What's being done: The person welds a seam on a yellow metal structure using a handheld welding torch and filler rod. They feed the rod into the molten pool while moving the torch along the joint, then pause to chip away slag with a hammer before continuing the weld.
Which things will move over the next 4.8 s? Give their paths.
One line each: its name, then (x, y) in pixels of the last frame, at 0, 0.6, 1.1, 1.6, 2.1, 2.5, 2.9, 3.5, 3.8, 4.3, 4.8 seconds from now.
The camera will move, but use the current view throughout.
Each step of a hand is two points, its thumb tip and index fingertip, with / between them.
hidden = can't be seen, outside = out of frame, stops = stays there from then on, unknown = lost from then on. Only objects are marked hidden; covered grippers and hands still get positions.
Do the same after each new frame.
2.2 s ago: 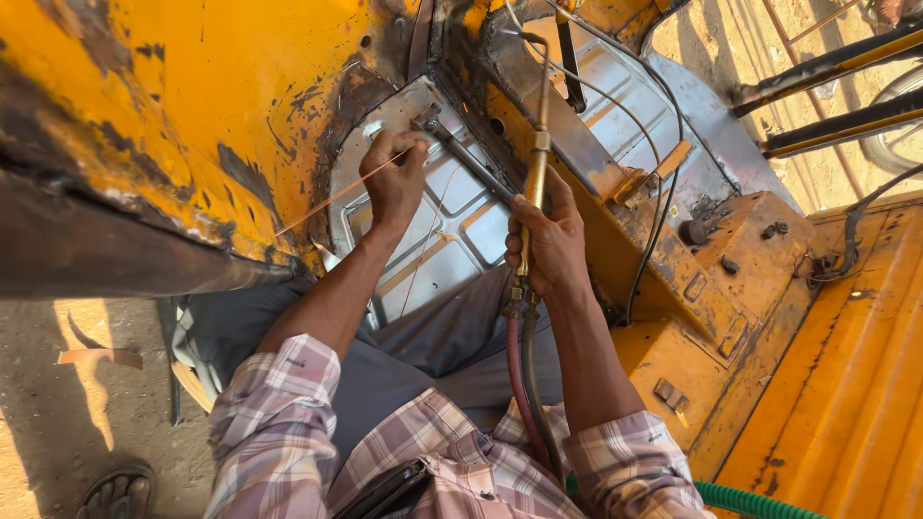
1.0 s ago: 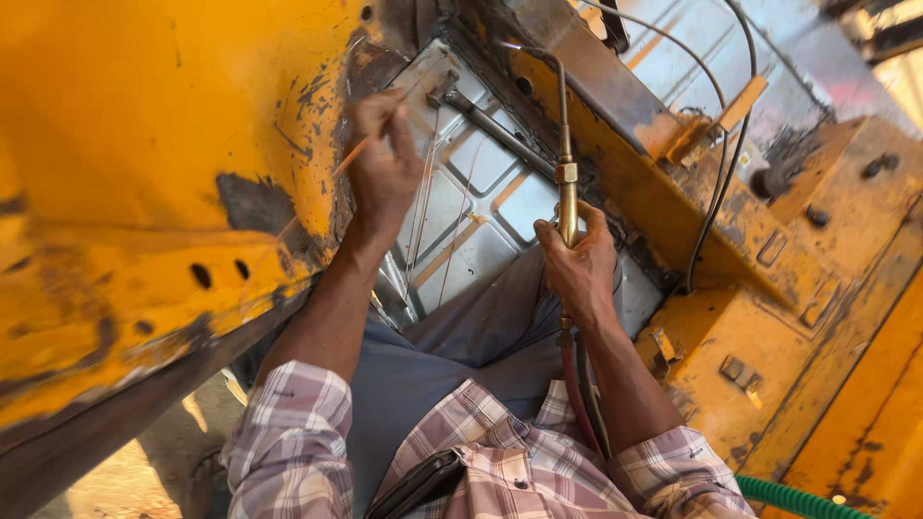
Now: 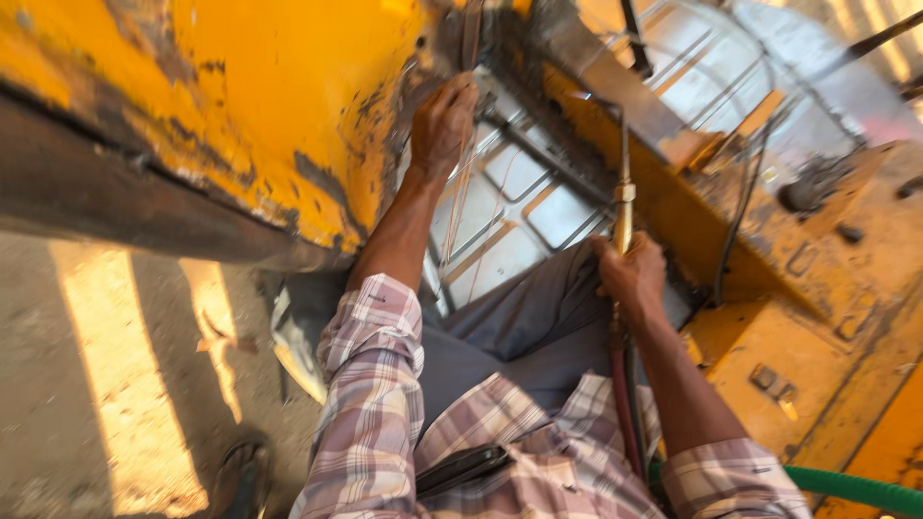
brass welding torch: (625, 212) (614, 213) (618, 210) (615, 211) (617, 210) (608, 211) (568, 193) (537, 127) (561, 141) (614, 265) (602, 276)
thin copper filler rod: (461, 166) (464, 156) (469, 174) (468, 165) (472, 162) (437, 199) (434, 223) (430, 189) (408, 162) stops
left hand: (470, 93)/(472, 83) (475, 88)/(474, 82) (477, 108)/(474, 110) (477, 100)/(475, 98) (481, 96)/(480, 84) (461, 150)/(460, 147) (457, 173)/(455, 163) (446, 150)/(447, 138) (441, 133)/(438, 131) (453, 116)/(450, 118) (447, 113)/(445, 116)
right hand: (594, 235)/(617, 249) (585, 233)/(603, 251) (588, 231)/(604, 245) (588, 232)/(604, 247) (589, 231)/(606, 248) (585, 226)/(606, 244) (543, 202)/(556, 228) (528, 154)/(543, 156) (553, 160)/(568, 170) (599, 253)/(600, 285) (588, 255)/(590, 280)

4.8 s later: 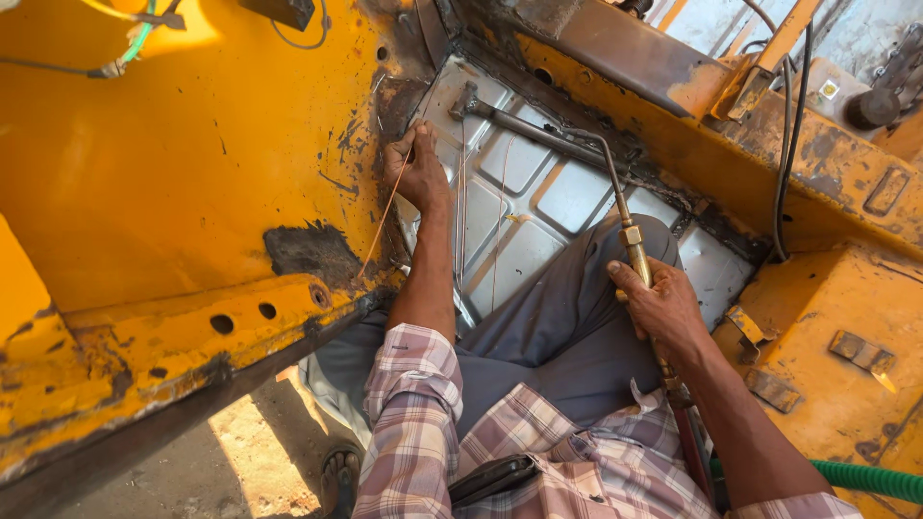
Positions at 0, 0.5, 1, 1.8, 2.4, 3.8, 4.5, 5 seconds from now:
brass welding torch: (636, 252) (601, 344) (581, 332) stops
thin copper filler rod: (394, 192) (392, 281) (369, 270) (347, 247) (318, 173) (321, 163) stops
metal-handled hammer: (531, 133) (531, 133) (502, 127) (459, 22) (437, 20) (443, 9) (436, 16) (454, 19)
left hand: (421, 127)/(420, 130) (406, 212)/(400, 220) (362, 193)/(359, 201) (326, 162)/(326, 168) (316, 127)/(314, 140) (321, 122)/(318, 136) stops
right hand: (609, 263)/(618, 284) (584, 371)/(617, 373) (544, 164)/(546, 143) (444, 45)/(455, 54) (421, 54)/(399, 71) (427, 34)/(411, 39) (407, 48)/(390, 64) (436, 55)/(409, 59)

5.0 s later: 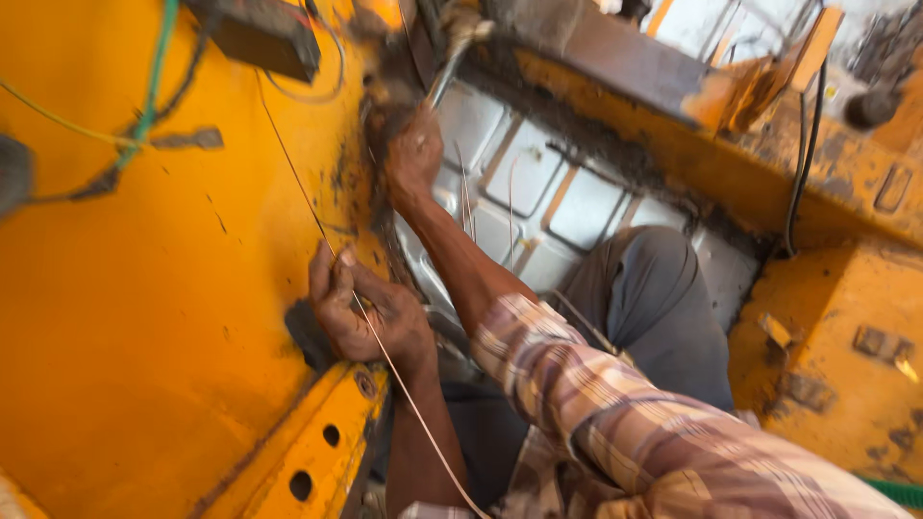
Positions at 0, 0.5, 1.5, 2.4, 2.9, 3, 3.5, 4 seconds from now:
brass welding torch: (617, 355) (617, 355) (617, 355) (672, 333) (766, 155) (725, 140) (662, 145) (660, 143)
thin copper filler rod: (356, 300) (362, 305) (396, 361) (387, 336) (400, 335) (399, 336) (375, 322) (378, 325)
metal-handled hammer: (443, 79) (422, 97) (358, 228) (490, 465) stops
left hand: (349, 257)/(350, 271) (353, 257)/(353, 266) (366, 283)/(354, 292) (380, 291)/(371, 291) (386, 273)/(380, 263) (385, 269)/(381, 262) (371, 273)/(368, 277) (368, 277)/(367, 285)
right hand: (424, 113)/(394, 118) (397, 115)/(380, 107) (371, 256)/(381, 236) (717, 435)/(723, 404) (755, 259)/(763, 283) (712, 226)/(722, 241) (694, 208)/(715, 208) (672, 206)/(696, 185)

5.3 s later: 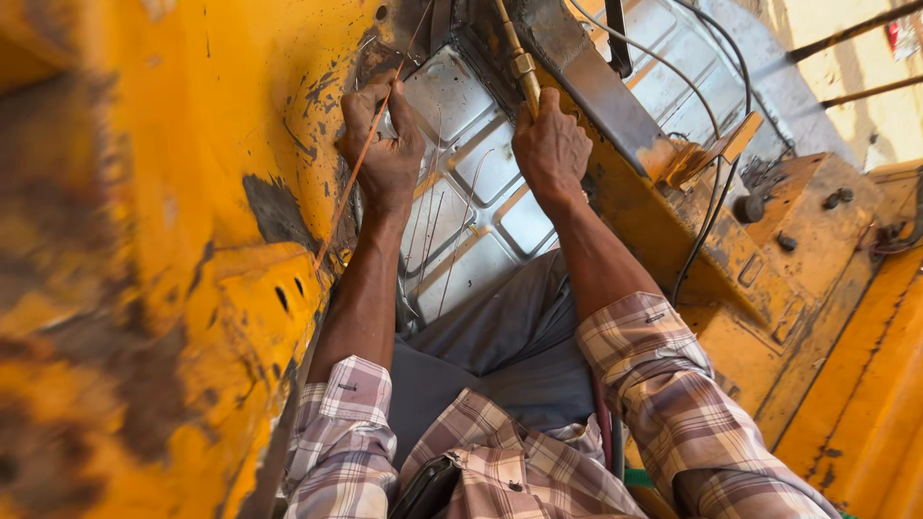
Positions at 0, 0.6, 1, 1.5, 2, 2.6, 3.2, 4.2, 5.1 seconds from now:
left hand: (397, 87)/(387, 91) (398, 85)/(392, 91) (402, 87)/(394, 94) (410, 93)/(403, 97) stops

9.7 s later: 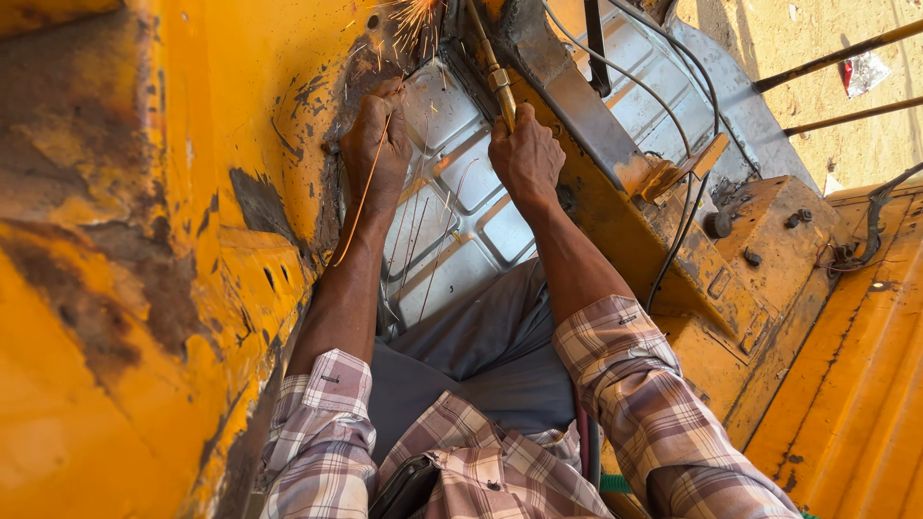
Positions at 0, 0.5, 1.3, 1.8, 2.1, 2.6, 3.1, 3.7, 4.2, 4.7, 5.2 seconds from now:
brass welding torch: (503, 95) (502, 94) (501, 93) (506, 216) (475, 227) (460, 262) (445, 262) (445, 220) (439, 219) (438, 223) (442, 211)
thin copper filler rod: (382, 137) (383, 135) (382, 134) (413, 250) (441, 261) (470, 274) (438, 197) (441, 274) (439, 257) (442, 250) (447, 238)
metal-handled hammer: hidden hidden hidden (393, 207) (393, 207) (393, 207) (440, 159) (485, 112) (468, 104) (525, 75) (501, 64)
left hand: (399, 101)/(395, 108) (400, 102)/(397, 108) (399, 101)/(396, 106) (464, 203)/(465, 190) (498, 226)/(469, 223) (469, 251)/(449, 252) (460, 241)/(435, 228) (461, 215)/(438, 200) (454, 206)/(429, 196) (454, 209)/(428, 202) (455, 201)/(430, 196)
right hand: (501, 123)/(514, 126) (500, 123)/(513, 126) (499, 122)/(512, 123) (486, 259)/(511, 224) (468, 281)/(497, 251) (371, 210)/(352, 203) (435, 253)/(435, 248) (458, 126)/(486, 109) (443, 119)/(467, 101) (540, 104)/(502, 101) (513, 89)/(478, 92)

